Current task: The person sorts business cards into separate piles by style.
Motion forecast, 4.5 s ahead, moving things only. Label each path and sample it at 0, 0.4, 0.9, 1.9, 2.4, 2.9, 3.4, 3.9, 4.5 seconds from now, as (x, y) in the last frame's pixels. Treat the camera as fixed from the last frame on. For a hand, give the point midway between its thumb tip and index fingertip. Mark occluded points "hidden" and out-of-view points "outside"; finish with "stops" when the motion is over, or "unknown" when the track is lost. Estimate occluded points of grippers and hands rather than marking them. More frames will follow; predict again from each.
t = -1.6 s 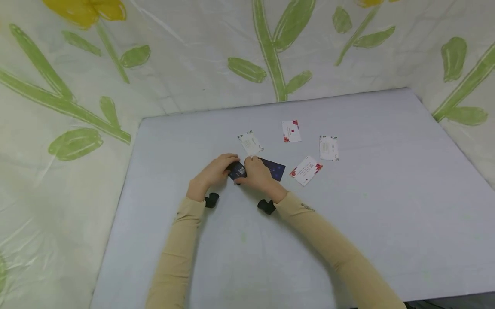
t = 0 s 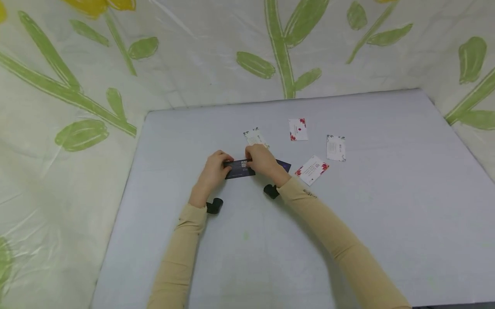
dark business card with purple pattern: (282, 167) (282, 167) (280, 168) (281, 162) (252, 161) (243, 168) stops
left hand: (229, 164) (229, 166) (263, 156) (264, 157) (235, 155) (227, 164) (227, 165) (229, 169) (292, 167)
right hand: (244, 163) (244, 163) (276, 156) (281, 159) (257, 153) (248, 160) (247, 162) (246, 164) (306, 156)

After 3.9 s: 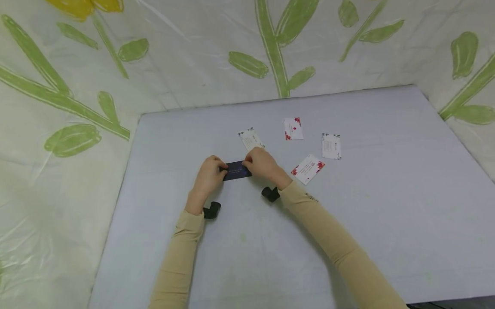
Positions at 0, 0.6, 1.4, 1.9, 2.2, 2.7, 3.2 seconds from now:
white card with red flowers: (308, 169) (308, 169) (310, 169) (283, 163) (276, 163) stops
left hand: (224, 170) (287, 167) (296, 169) (268, 156) (261, 161) (261, 164) (265, 160)
right hand: (241, 164) (301, 155) (309, 158) (288, 151) (280, 156) stops

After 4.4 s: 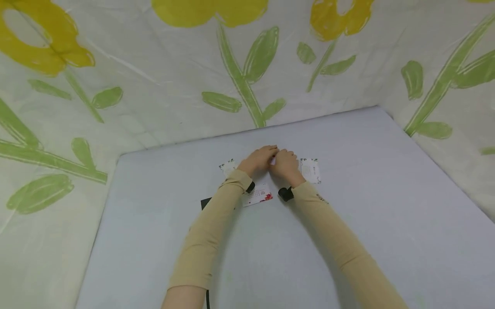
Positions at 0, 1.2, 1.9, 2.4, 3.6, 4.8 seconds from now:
white card with red flowers and red logo: (274, 160) (259, 167) (250, 194) (249, 197) (244, 199) (244, 199)
left hand: (273, 155) (251, 158) (241, 186) (241, 190) (282, 177) (300, 178)
right hand: (272, 160) (270, 159) (261, 180) (260, 184) (297, 158) (304, 168)

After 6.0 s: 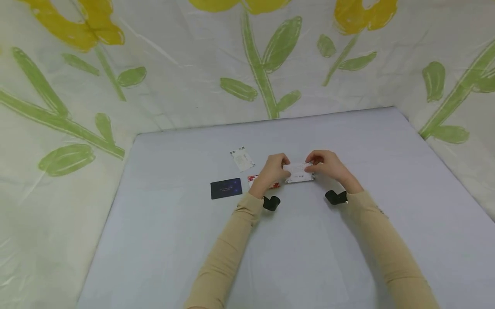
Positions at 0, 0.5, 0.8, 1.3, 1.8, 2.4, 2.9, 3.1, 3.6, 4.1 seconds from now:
white card with dark leafy corners: (242, 159) (242, 159) (242, 159) (242, 159) (242, 159) (244, 160) (251, 160) (265, 159) (295, 169) (299, 173)
left hand: (286, 168) (284, 172) (284, 173) (274, 161) (237, 150) (237, 155) (240, 155) (251, 155) (281, 165) (284, 171)
right hand: (303, 166) (301, 169) (301, 170) (294, 164) (248, 162) (244, 165) (259, 156) (273, 153) (303, 164) (306, 169)

